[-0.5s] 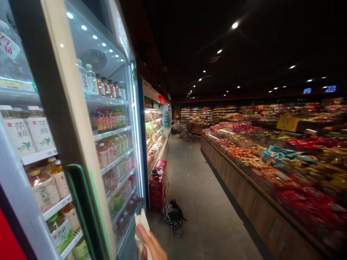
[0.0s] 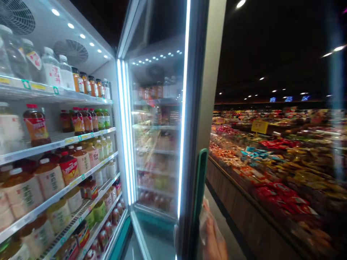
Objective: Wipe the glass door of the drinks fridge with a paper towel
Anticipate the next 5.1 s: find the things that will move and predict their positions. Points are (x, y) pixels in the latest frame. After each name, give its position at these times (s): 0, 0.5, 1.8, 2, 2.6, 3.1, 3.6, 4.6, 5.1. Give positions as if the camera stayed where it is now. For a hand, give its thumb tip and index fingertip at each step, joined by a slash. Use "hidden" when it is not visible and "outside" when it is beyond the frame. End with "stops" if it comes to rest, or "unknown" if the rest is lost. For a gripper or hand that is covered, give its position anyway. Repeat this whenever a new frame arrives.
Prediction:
white paper towel: (204, 220) (182, 127) (175, 87) (168, 108) (157, 116) (150, 97) (142, 102) (169, 81) (194, 91)
glass fridge door: hidden (172, 128) (162, 121) (160, 121) (154, 121) (157, 122) (156, 119) (156, 118) (156, 115)
right hand: (207, 216)/(200, 201) (173, 132)/(177, 122) (169, 111)/(170, 88) (165, 122)/(161, 102) (156, 126)/(152, 107) (147, 117)/(146, 100) (140, 113)/(139, 101) (166, 103)/(162, 83) (187, 104)/(191, 78)

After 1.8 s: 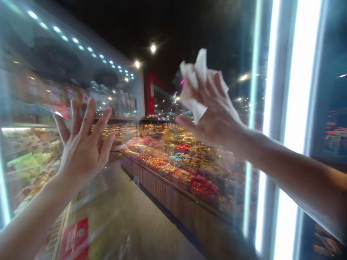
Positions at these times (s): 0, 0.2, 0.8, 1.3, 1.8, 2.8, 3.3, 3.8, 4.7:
white paper towel: (200, 83) (168, 127) (124, 146) (96, 100) (61, 111) (187, 66) (223, 100) (177, 108) (112, 120)
glass fridge door: (141, 155) (135, 155) (126, 158) (128, 158) (122, 153) (134, 153) (148, 151) (144, 148) (131, 151)
left hand: (113, 138)/(111, 111) (102, 140)/(89, 109) (91, 145)/(79, 117) (72, 144)/(54, 118) (55, 145)/(30, 120) (117, 135)/(107, 104) (155, 138)/(156, 109) (143, 121)/(138, 95) (81, 127)/(71, 102)
right hand: (167, 133)/(171, 85) (153, 158)/(144, 112) (121, 168)/(107, 125) (86, 148)/(79, 106) (55, 140)/(48, 106) (155, 116)/(159, 67) (198, 121)/(213, 76) unknown

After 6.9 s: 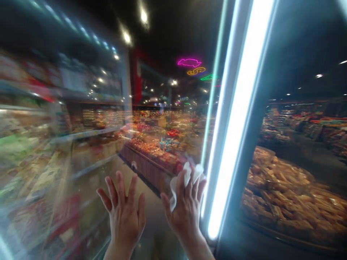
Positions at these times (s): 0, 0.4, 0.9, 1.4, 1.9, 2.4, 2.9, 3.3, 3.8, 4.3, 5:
white paper towel: (186, 182) (167, 169) (121, 199) (99, 193) (69, 146) (40, 125) (46, 186) (112, 182) (195, 189) (188, 212) (157, 210)
glass fridge door: (119, 134) (117, 137) (118, 136) (111, 137) (106, 137) (99, 139) (99, 139) (114, 141) (121, 137) (123, 133) (121, 136)
left hand: (138, 195)/(134, 177) (120, 197)/(109, 179) (95, 197)/(79, 180) (66, 187)/(49, 170) (48, 184)/(31, 168) (32, 191)/outside (28, 201)/outside (81, 206)/(64, 189) (121, 213)/(116, 196) (115, 218)/(111, 204) (94, 217)/(87, 203)
right hand: (161, 190)/(181, 170) (142, 183)/(159, 161) (111, 196)/(117, 173) (85, 202)/(88, 183) (59, 189)/(45, 158) (35, 174)/(14, 139) (48, 198)/(28, 175) (117, 187)/(107, 170) (162, 205)/(182, 189) (160, 225)/(175, 206) (130, 217)/(151, 202)

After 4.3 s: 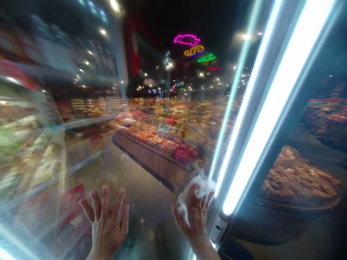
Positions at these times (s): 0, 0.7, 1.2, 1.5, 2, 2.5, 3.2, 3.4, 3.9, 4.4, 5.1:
white paper towel: (195, 192) (167, 193) (130, 214) (121, 199) (96, 215) (67, 211) (167, 225) (198, 191) (147, 200) (124, 137) (66, 150)
glass fridge door: (125, 119) (121, 123) (116, 128) (117, 130) (122, 128) (129, 124) (124, 124) (127, 122) (121, 122) stops
left hand: (125, 204)/(122, 192) (103, 205)/(95, 193) (102, 203)/(98, 192) (90, 202)/(80, 191) (71, 207)/(51, 197) (55, 220)/(30, 213) (135, 234)/(139, 224) (143, 228)/(148, 219) (113, 207)/(108, 196) (78, 186)/(70, 170) (53, 176)/(34, 159)
right hand: (168, 205)/(183, 188) (140, 201)/(161, 186) (119, 206)/(129, 189) (110, 203)/(114, 189) (86, 217)/(85, 203) (64, 227)/(62, 211) (160, 217)/(169, 206) (174, 208)/(191, 195) (148, 203)/(141, 189) (116, 175)/(105, 141) (74, 178)/(38, 146)

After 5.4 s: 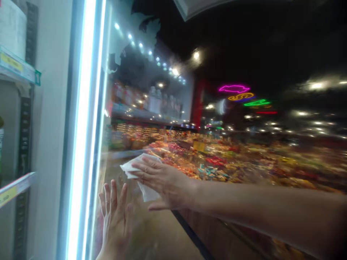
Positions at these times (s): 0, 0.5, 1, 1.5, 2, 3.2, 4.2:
white paper towel: (143, 176) (124, 187) outside outside (196, 254) (240, 216) (217, 252)
glass fridge door: (198, 159) (194, 162) (196, 168) (199, 175) (204, 178) (186, 155) (192, 162)
left hand: (127, 204)/(124, 186) (126, 252)/(113, 236) unknown
right hand: (142, 199)/(131, 162) (120, 226)/(113, 198) outside outside outside (219, 224)/(239, 211) (214, 257)/(202, 235)

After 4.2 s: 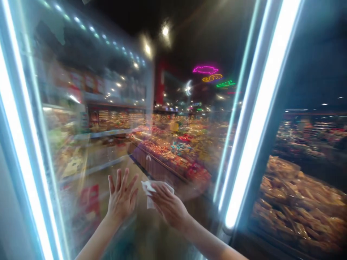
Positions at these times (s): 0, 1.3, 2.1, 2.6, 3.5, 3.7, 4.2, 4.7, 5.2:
white paper towel: (155, 192) (111, 172) (110, 166) (142, 160) (201, 182) (200, 209) (210, 189) (185, 170) (143, 175)
glass fridge door: (144, 137) (151, 138) (150, 137) (150, 138) (144, 134) (144, 135) (145, 134) (144, 135) (148, 137)
left hand: (134, 188)/(137, 174) (94, 183)/(94, 169) (93, 186)/(87, 172) (115, 190)/(108, 175) (161, 201)/(162, 185) (162, 200)/(162, 184) (150, 198)/(150, 182) (127, 194)/(123, 179) (104, 188)/(98, 174)
right hand: (153, 195)/(147, 184) (117, 184)/(101, 174) (105, 180)/(98, 165) (131, 175)/(131, 160) (186, 195)/(196, 181) (189, 208)/(197, 195) (190, 196)/(205, 183) (165, 184)/(175, 171) (132, 188)/(133, 174)

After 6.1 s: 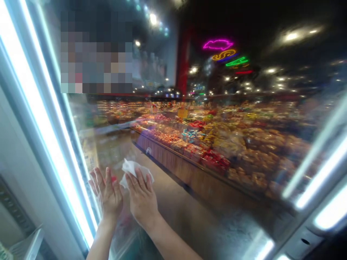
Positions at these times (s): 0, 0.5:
white paper towel: (136, 175) (213, 203)
glass fridge door: (179, 126) (166, 128)
left hand: (118, 183)/(109, 170) (179, 193)/(183, 178)
right hand: (129, 189)/(125, 174) (205, 202)/(208, 190)

